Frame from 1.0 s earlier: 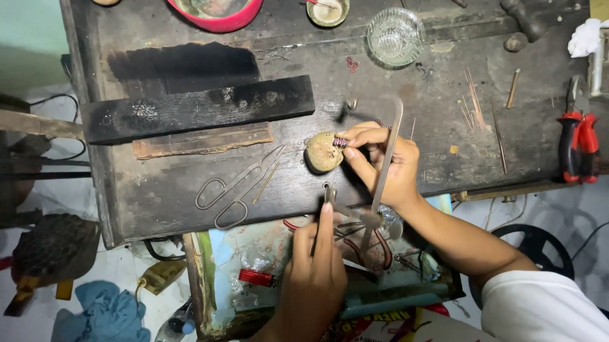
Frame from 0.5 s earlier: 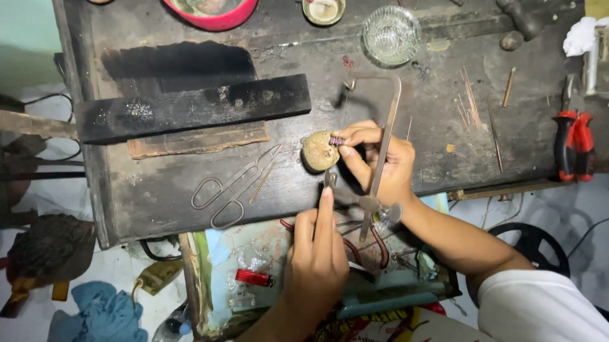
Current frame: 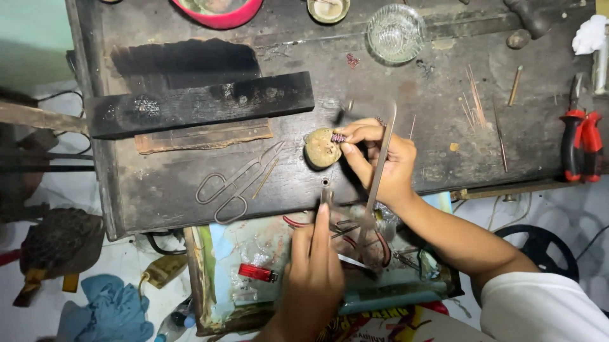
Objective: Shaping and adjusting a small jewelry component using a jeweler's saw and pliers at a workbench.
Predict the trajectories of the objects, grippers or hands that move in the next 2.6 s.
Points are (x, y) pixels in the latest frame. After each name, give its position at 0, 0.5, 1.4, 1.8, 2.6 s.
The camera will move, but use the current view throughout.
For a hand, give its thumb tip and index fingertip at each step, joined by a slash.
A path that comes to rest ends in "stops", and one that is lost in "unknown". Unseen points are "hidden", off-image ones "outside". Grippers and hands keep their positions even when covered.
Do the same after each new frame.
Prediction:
left hand: (331, 235)/(327, 232) (326, 243)/(329, 251) (323, 250)/(323, 223) (324, 251)/(322, 220) (330, 244)/(323, 247)

